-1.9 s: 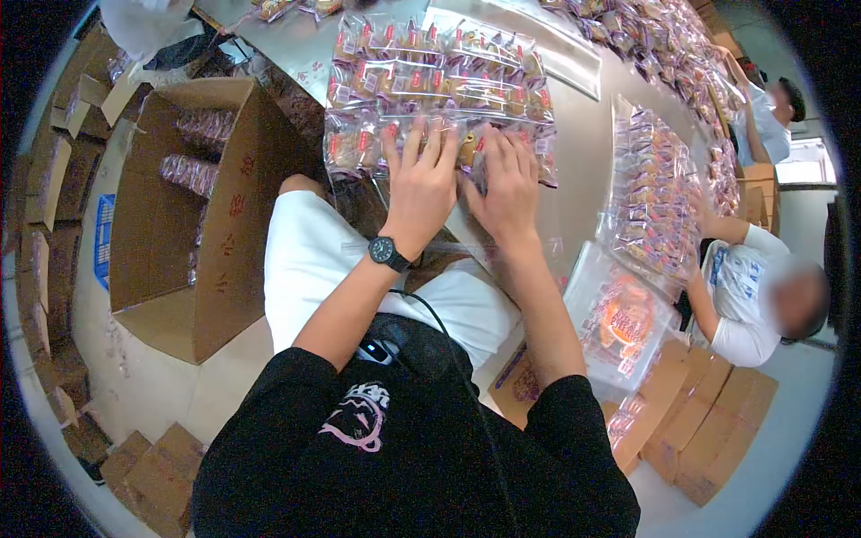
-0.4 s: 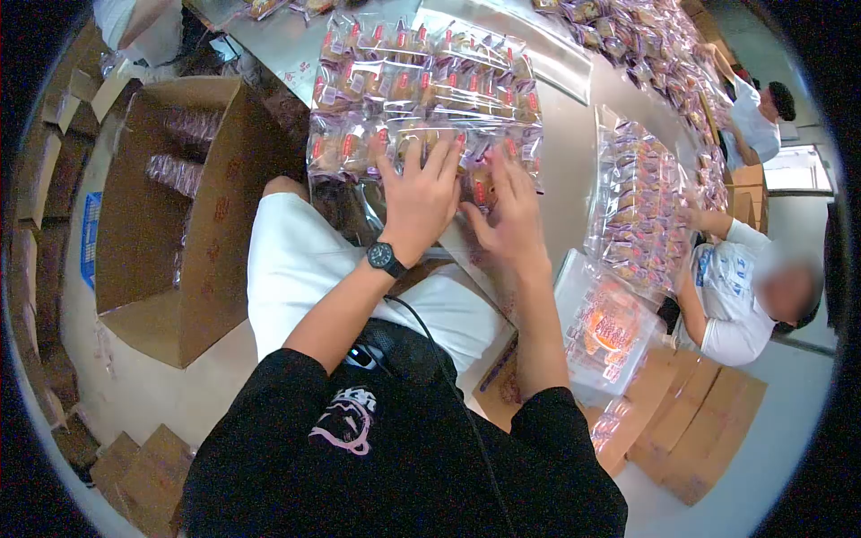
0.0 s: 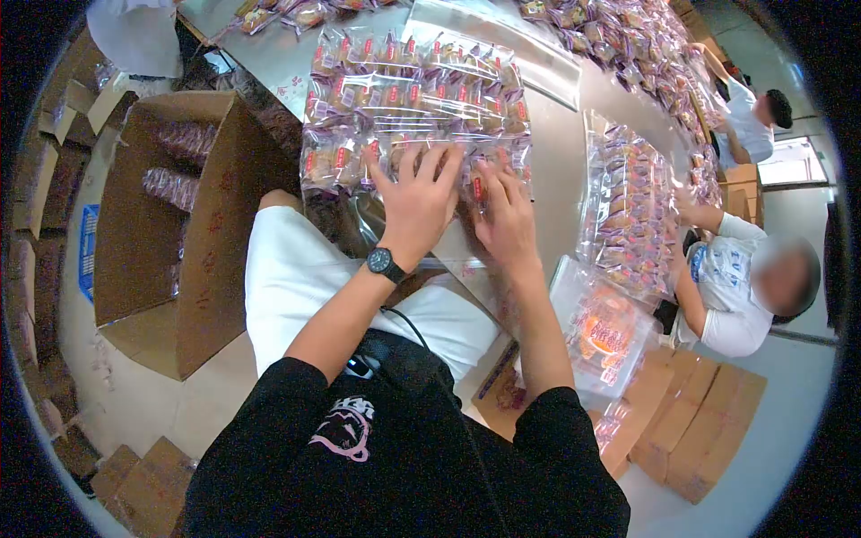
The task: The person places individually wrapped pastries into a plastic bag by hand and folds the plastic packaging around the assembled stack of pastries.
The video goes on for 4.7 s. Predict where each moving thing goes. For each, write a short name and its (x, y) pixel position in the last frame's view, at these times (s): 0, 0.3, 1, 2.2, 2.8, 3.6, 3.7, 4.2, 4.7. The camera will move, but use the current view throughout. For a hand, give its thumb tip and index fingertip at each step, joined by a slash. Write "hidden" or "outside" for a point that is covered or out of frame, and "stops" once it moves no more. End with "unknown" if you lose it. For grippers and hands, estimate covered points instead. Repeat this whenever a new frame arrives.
clear plastic bag filled with pastries: (416, 116) (417, 118) (414, 110) (396, 114) (410, 118) (416, 126) stops
left hand: (449, 180)/(463, 147) (445, 177)/(455, 149) (467, 183)/(470, 148) (456, 185)/(460, 155) (450, 221)/(447, 194) (319, 208)/(313, 189) (320, 208)/(316, 189) (317, 209)/(315, 194) (312, 232)/(296, 216)
right hand: (479, 205)/(477, 171) (474, 191)/(472, 160) (489, 176)/(483, 139) (503, 178)/(492, 160) (501, 195)/(528, 181) (338, 210)/(321, 179) (339, 205)/(323, 179) (345, 208)/(339, 178) (390, 157)/(409, 121)

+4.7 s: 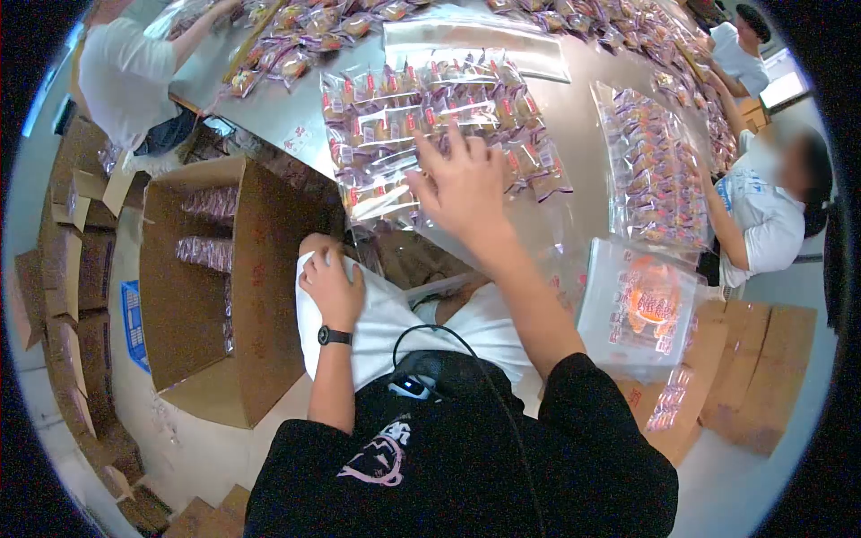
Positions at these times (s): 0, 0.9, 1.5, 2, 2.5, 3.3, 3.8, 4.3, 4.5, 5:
clear plastic bag filled with pastries: (437, 134) (448, 139) (431, 145) (426, 145) (430, 140) (447, 136) (447, 138) (422, 127) (413, 132) (399, 133)
left hand: (354, 262)/(335, 250) (349, 264)/(334, 253) (342, 254)/(309, 232) (338, 245)/(306, 231) (338, 240)/(308, 228) (441, 316)/(450, 300) (463, 207)/(464, 167) (444, 189)/(449, 169) stops
right hand: (415, 172)/(424, 134) (440, 168)/(456, 127) (424, 250)/(418, 216) (434, 218)/(443, 189) (420, 224)/(430, 184) (457, 208)/(474, 174) (465, 201)/(486, 166) (455, 142)/(451, 133) (414, 64)/(419, 41) (372, 23)/outside

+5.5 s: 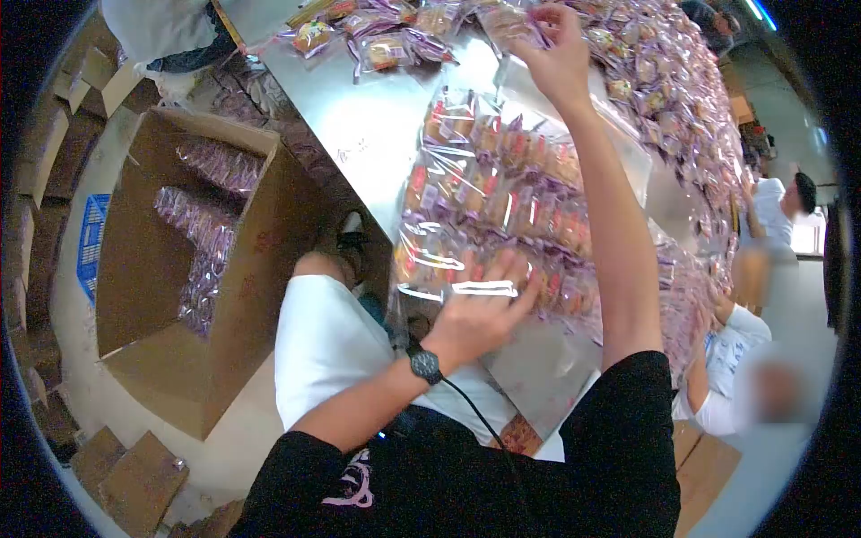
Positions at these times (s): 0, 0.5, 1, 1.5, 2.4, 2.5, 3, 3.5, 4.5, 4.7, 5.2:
clear plastic bag filled with pastries: (495, 215) (531, 256) (528, 258) (523, 244) (520, 242) (519, 251) (519, 251) (524, 254) (523, 249) (522, 251) (514, 251)
pastry in purple-edged wrapper: (509, 27) (539, 371) (519, 358) (532, 323) hidden hidden hidden hidden hidden hidden hidden
left hand: (513, 305)/(531, 278) (503, 308)/(534, 290) (502, 305)/(523, 288) (508, 299)/(520, 271) (508, 303)/(521, 273) (499, 307)/(524, 275) (494, 327)/(518, 302) (473, 323)/(477, 308) (445, 300)/(456, 273) (452, 295)/(455, 275) (470, 288)/(478, 258)
right hand: (512, 33)/(536, 9) (533, 390)/(557, 373) (500, 374)/(520, 373) (520, 336)/(535, 332) (522, 302)/(540, 275) (521, 303)/(537, 274) (520, 309)/(536, 280) (490, 324)/(505, 291) (475, 298)/(501, 281) (478, 294)/(504, 277) (484, 295)/(508, 271)

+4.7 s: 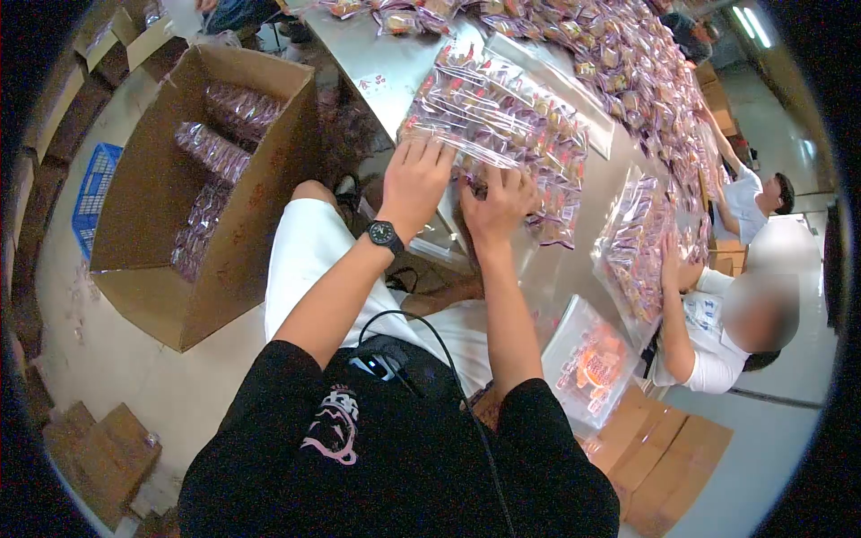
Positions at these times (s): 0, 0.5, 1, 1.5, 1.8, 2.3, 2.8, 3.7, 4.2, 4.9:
clear plastic bag filled with pastries: (498, 134) (492, 138) (500, 136) (509, 139) (507, 141) (510, 139) (518, 147) (521, 153) (522, 162) (515, 160)
left hand: (443, 164)/(446, 146) (457, 164)/(464, 139) (456, 167)/(463, 140) (468, 175)/(492, 146) (475, 168)/(487, 148) (482, 181)/(491, 142) (490, 190)/(512, 155) (493, 189)/(506, 157) (450, 231)/(460, 219) (524, 234)/(522, 214)
right hand: (464, 181)/(485, 162) (469, 183)/(488, 156) (475, 171)/(491, 155) (479, 193)/(503, 162) (493, 183)/(501, 165) (494, 179)/(501, 169) (499, 188)/(524, 170) (509, 193)/(524, 171) (491, 271)/(502, 251) (481, 274)/(497, 255)

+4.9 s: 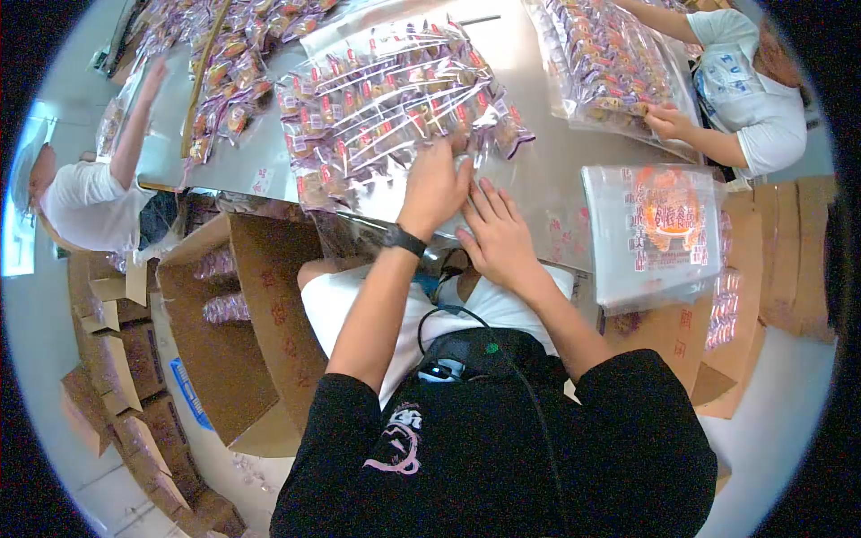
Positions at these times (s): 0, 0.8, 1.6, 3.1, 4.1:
clear plastic bag filled with pastries: (393, 118) (397, 123) (390, 134) (364, 175) (401, 163)
left hand: (470, 164)/(454, 148) (509, 180)/(518, 153) (431, 235)/(430, 221) (340, 289)/(331, 282) (467, 225)/(459, 184)
right hand: (461, 236)/(463, 205) (530, 189)/(527, 189) (544, 207)/(553, 190) (462, 266)/(453, 249) (520, 237)/(520, 232)

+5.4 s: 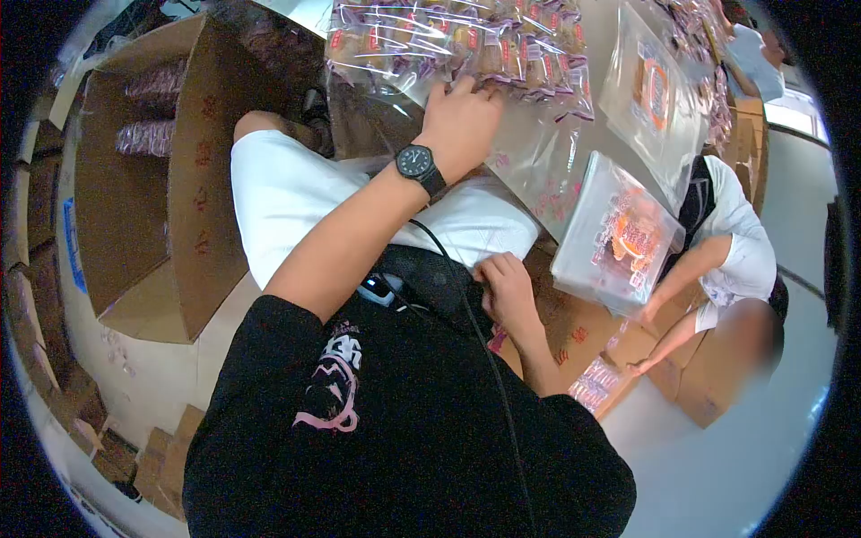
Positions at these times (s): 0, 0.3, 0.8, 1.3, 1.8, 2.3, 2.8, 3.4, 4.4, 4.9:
clear plastic bag filled with pastries: (457, 47) (463, 44) (457, 37) (445, 31) (433, 22) (431, 7) (446, 4) (460, 17) (480, 34) (470, 26)
thin peel-off seal strip: (495, 242) (527, 287) hidden hidden hidden hidden hidden hidden hidden hidden
left hand: (482, 143)/(494, 101) (485, 147)/(495, 93) (420, 132)/(418, 89) (345, 124)/(308, 94) (331, 133)/(324, 111) (334, 140)/(329, 120) (337, 141)/(334, 121) (315, 139)/(316, 124) (549, 152)/(542, 140) (541, 129)/(553, 114)
right hand: (487, 283)/(480, 274) (550, 305)/(549, 303) (409, 190)/(402, 172) (445, 205)/(437, 182) (434, 80)/(451, 45) (431, 81)/(444, 43) (349, 81)/(340, 51) (394, 96)/(400, 60) (560, 150)/(559, 144) (563, 149)/(563, 140)

